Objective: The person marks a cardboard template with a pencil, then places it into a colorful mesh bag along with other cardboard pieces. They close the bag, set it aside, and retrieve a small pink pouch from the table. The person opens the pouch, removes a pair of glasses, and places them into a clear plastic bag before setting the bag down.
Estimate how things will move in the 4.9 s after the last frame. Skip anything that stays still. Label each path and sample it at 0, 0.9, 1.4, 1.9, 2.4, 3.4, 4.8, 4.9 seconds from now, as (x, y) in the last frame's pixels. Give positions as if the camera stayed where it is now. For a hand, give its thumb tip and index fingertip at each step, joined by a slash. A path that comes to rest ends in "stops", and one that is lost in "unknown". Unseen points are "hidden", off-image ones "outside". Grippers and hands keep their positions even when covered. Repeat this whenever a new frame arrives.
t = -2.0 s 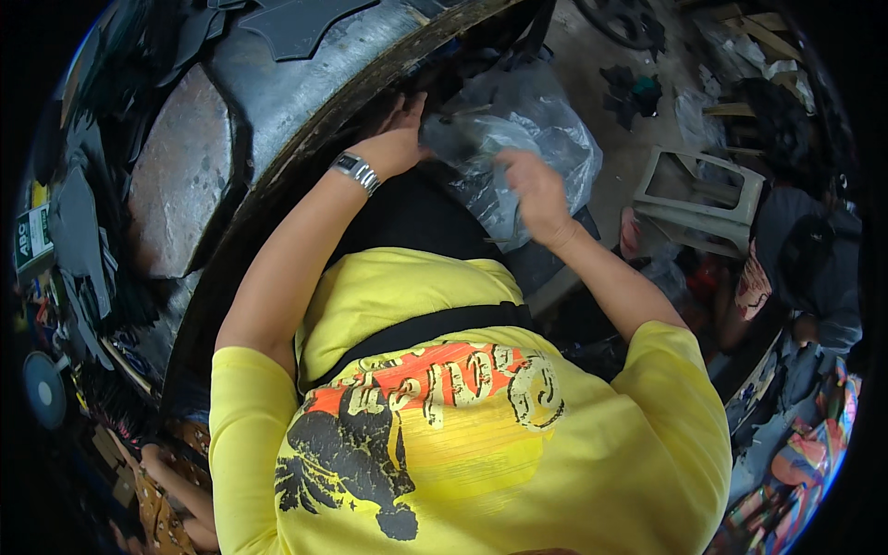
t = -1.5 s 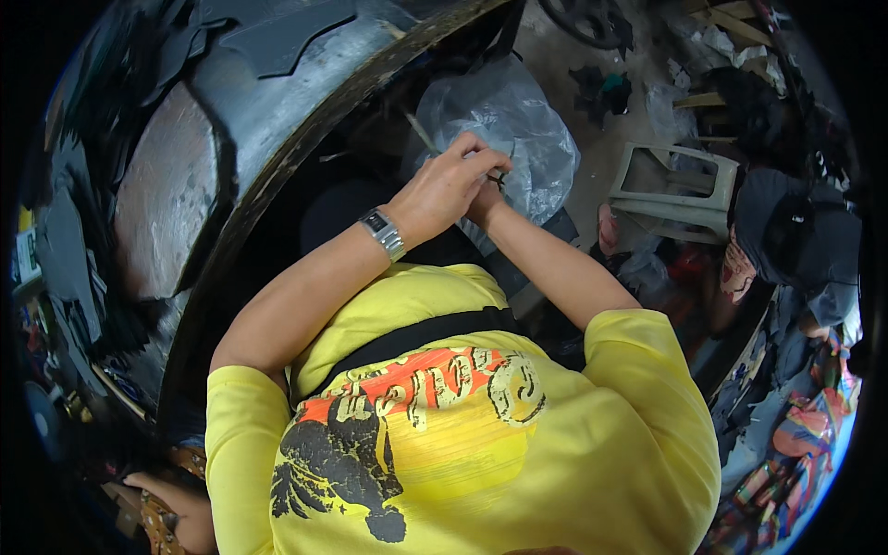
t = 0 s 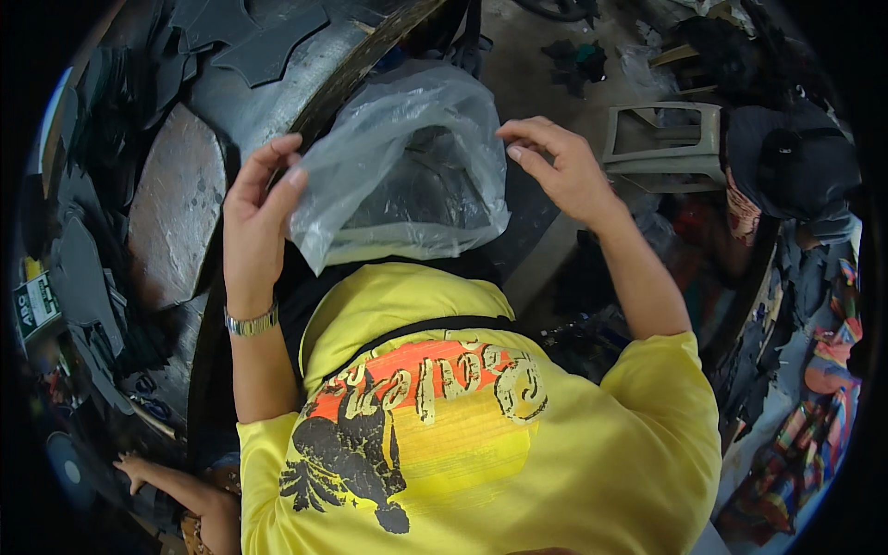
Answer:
clear plastic bag: (402, 173) (485, 160) (475, 138) (465, 137) (512, 98) (407, 143) (411, 128) (411, 128)
left hand: (300, 176)/(294, 143) (410, 251)/(403, 250) (471, 249)/(477, 202) (470, 168)/(466, 177) (243, 262)/(240, 240) (306, 132)/(330, 107) (318, 131)/(332, 94) (323, 128)/(337, 90)
right hand: (512, 158)/(503, 129) (512, 262)/(489, 186) (480, 201)/(466, 202) (485, 207)/(465, 165) (511, 110)/(509, 96) (435, 162)/(431, 155) (490, 153)/(503, 139) (488, 153)/(503, 137)

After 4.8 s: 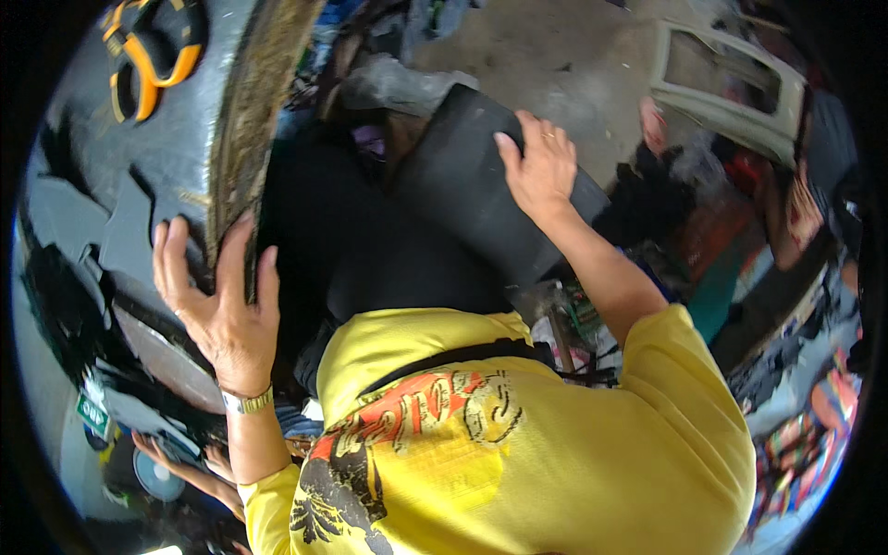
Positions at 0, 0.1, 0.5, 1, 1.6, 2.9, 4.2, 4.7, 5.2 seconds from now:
left hand: (255, 252)/(241, 217) (258, 249)/(243, 215) (261, 245)/(246, 212) (242, 286)/(232, 251) (236, 158)/(230, 77) (201, 228)/(148, 134) (196, 235)/(145, 141) (205, 280)/(161, 197) (251, 295)/(201, 200)
right hand: (500, 138)/(518, 114) (497, 139)/(517, 111) (495, 134)/(520, 103) (502, 128)/(530, 99) (426, 103)/(423, 75) (207, 127)/(192, 115) (273, 142)/(274, 138) (280, 148)/(275, 142) (267, 144)/(259, 139)

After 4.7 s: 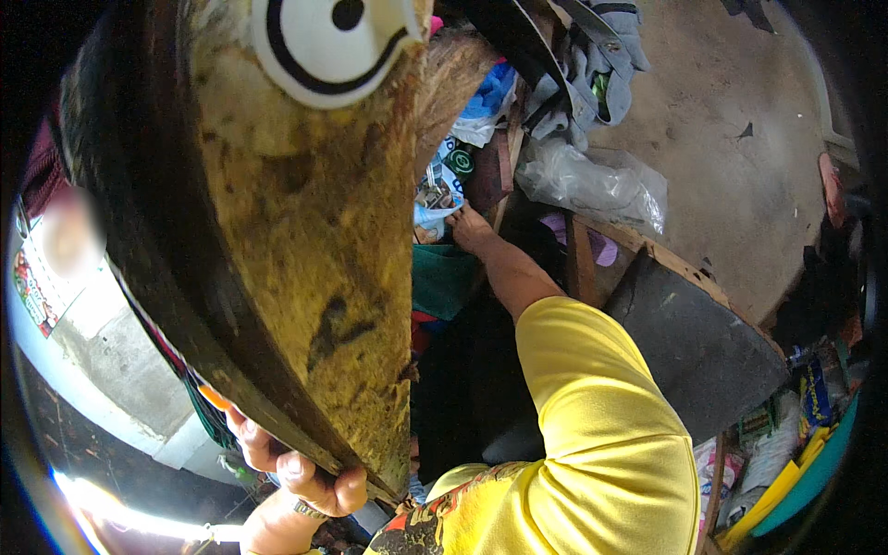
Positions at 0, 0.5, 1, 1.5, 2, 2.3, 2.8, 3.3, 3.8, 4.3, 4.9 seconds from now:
yellow plastic jar: hidden hidden hidden hidden hidden hidden hidden hidden (527, 276) (153, 427) (178, 366)
left hand: (352, 474)/(296, 458) (392, 494)/(331, 484) (383, 478)/(315, 444) (373, 474)/(300, 435) (365, 466)/(289, 423) (361, 463)/(287, 414) (344, 464)/(269, 417) (372, 427)/(324, 382) (348, 419)/(289, 440) (316, 390)/(288, 368) (344, 402)/(323, 384)
right hand: (460, 234)/(454, 226) (444, 230)/(436, 223) (417, 236)/(404, 230) (422, 246)/(411, 237) (423, 250)/(413, 238) (422, 250)/(412, 235) (436, 246)/(426, 227) (429, 227)/(455, 188) (528, 323)/(564, 235) (180, 444)/(86, 409) (501, 150)/(496, 149)

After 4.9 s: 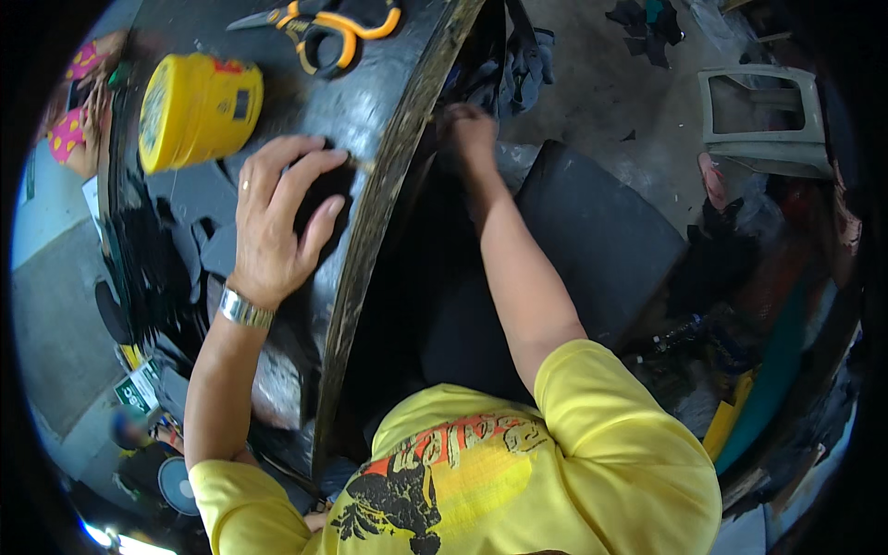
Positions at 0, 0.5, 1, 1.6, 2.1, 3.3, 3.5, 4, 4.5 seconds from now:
wooden-handled hammer: hidden hidden hidden hidden hidden (492, 170) (548, 186) (391, 11) (311, 47)
left hand: (331, 198)/(333, 156) (326, 261)/(302, 216) (316, 268)/(289, 223) (325, 250)/(297, 206) (338, 185)/(349, 143) (343, 164)/(342, 141) (347, 151)/(351, 126) (348, 330)/(338, 316) (299, 356)/(281, 343)
right hand: (448, 103)/(443, 105) (398, 146)/(399, 138) (399, 135)/(397, 122) (376, 133)/(378, 131) (423, 118)/(429, 115) (482, 201)/(490, 183) (519, 256)/(545, 213) (470, 90)/(456, 20) (353, 117)/(332, 56)

